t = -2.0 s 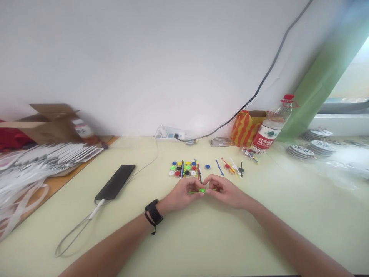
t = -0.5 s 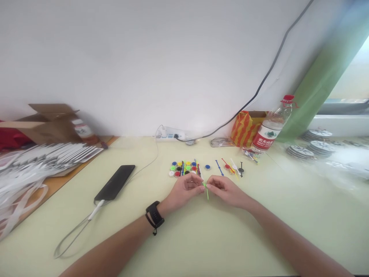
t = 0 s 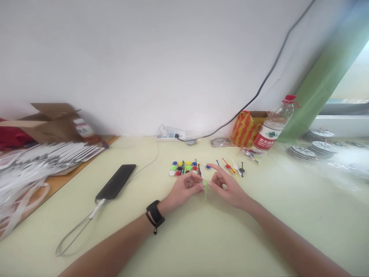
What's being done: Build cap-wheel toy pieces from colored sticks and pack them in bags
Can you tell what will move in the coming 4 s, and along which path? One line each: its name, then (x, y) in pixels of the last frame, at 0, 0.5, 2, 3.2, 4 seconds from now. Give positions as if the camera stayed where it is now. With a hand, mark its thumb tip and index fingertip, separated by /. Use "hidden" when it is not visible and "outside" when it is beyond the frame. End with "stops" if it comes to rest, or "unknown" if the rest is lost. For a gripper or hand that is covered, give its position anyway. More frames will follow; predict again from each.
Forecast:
green cap-and-stick toy: (205, 186) (205, 187) (203, 185) (207, 189) (218, 177)
left hand: (204, 186)/(202, 182) (205, 186)/(202, 183) (204, 186)/(202, 183) (208, 194)/(205, 188) (207, 191)/(206, 190)
right hand: (210, 184)/(207, 167) (208, 184)/(212, 191) (209, 182)/(223, 198) (207, 189)/(214, 194) (223, 173)/(221, 172)

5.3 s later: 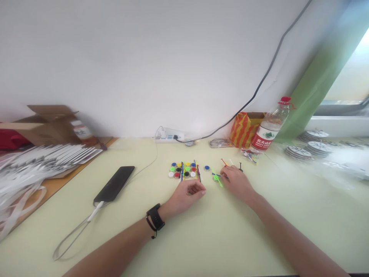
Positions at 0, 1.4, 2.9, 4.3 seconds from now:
blue stick: (218, 175) (215, 170) (201, 189) (202, 191)
blue cap: (206, 167) (206, 167) (203, 188) (202, 191)
right hand: (225, 176)/(222, 178) (223, 176)/(215, 176) (211, 193)/(211, 193) (209, 194)/(209, 191)

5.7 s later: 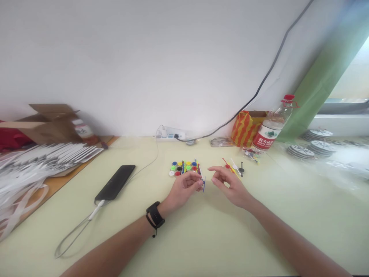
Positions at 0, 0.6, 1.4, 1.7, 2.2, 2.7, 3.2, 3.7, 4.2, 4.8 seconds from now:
blue stick: (204, 184) (203, 181) (203, 180) (204, 183) (204, 182) (204, 182) (205, 184) (208, 184) (207, 172) (207, 172)
blue cap: (203, 182) (203, 182) (202, 181) (203, 182) (204, 183) (203, 182) (204, 183) (207, 184) (208, 172) (208, 172)
right hand: (213, 180)/(208, 171) (211, 181)/(211, 185) (214, 179)/(207, 171) (219, 178)/(234, 200) (210, 184)/(208, 184) (211, 180)/(217, 157) (210, 181)/(213, 189) (207, 184)/(214, 193) (216, 170)/(219, 176) (225, 172)/(224, 167)

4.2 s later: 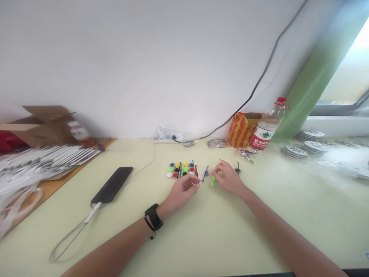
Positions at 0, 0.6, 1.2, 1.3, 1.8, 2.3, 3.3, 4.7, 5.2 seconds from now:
green cap-and-stick toy: (213, 179) (213, 179) (214, 180) (214, 179) (214, 178) (214, 178) (216, 176) (202, 205) (197, 204)
blue stick: (205, 174) (205, 174) (205, 173) (204, 171) (212, 168) (212, 168) (215, 172) (209, 202) (208, 200)
blue cap: (206, 174) (206, 174) (206, 173) (206, 172) (212, 170) (213, 169) (216, 172) (208, 202) (207, 200)
red cap-and-stick toy: (220, 160) (220, 167) (216, 163) (217, 164) (216, 163) (216, 164) (215, 168) (203, 196) (200, 197)
yellow cap-and-stick toy: (227, 170) (226, 169) (223, 172) (223, 173) (220, 176) (221, 176) (223, 178) (224, 207) (214, 204)
black cap-and-stick toy: (238, 170) (233, 171) (228, 172) (229, 173) hidden hidden hidden (214, 197) (216, 197)
left hand: (201, 185)/(201, 183) (202, 188)/(202, 189) (203, 189)/(203, 190) (203, 189)/(202, 190) (203, 189)/(203, 191) (203, 190)/(203, 192) (203, 191)/(203, 193) (211, 213)/(214, 194) (208, 217)/(215, 191)
right hand: (213, 171)/(216, 176) (222, 173)/(221, 167) (207, 183)/(204, 174) (208, 181)/(205, 172) (212, 176)/(211, 170) (214, 175)/(213, 170) (219, 179)/(218, 176) (230, 219)/(212, 196) (218, 214)/(214, 200)

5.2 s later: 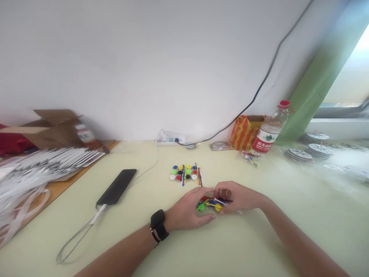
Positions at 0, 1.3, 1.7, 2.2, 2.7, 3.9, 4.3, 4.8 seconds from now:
small clear plastic bag: hidden (218, 144) (208, 151) (201, 130) (202, 136) (197, 138) (199, 147) (202, 157)
left hand: (213, 220)/(219, 194) (202, 154)/(201, 136) (203, 145)/(201, 143) (196, 138)/(194, 138) (195, 146)/(189, 153) (196, 143)/(195, 144) (196, 142)/(197, 145) (201, 160)/(200, 163)
right hand: (223, 217)/(218, 203) (223, 144)/(224, 142) (213, 131)/(219, 119) (203, 141)/(206, 146) (208, 144)/(208, 148) (203, 152)/(205, 156) (205, 152)/(206, 156) (211, 153)/(211, 152)

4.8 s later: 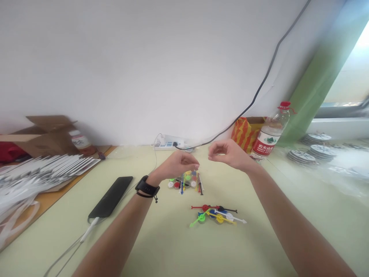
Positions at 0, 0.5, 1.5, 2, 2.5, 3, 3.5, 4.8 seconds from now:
red cap-and-stick toy: (205, 208) (205, 208) (205, 208) (205, 208) (205, 208) (204, 209) (206, 182) (213, 154)
small clear plastic bag: (200, 163) (201, 165) (199, 178) (195, 181) (182, 169) (178, 163) (178, 164) (187, 174)
left hand: (200, 166)/(199, 170) (201, 169)/(195, 173) (206, 175)/(215, 166) (202, 196)/(214, 181) (186, 177)/(192, 162) (180, 168)/(186, 160) (180, 167)/(188, 160) (191, 172)/(204, 168)
right hand: (209, 159)/(210, 158) (211, 162)/(212, 164) (222, 214)/(193, 192) (226, 214)/(190, 180) (213, 168)/(210, 168) (200, 210)/(194, 209) (205, 177)/(203, 181) (225, 150)/(224, 152)

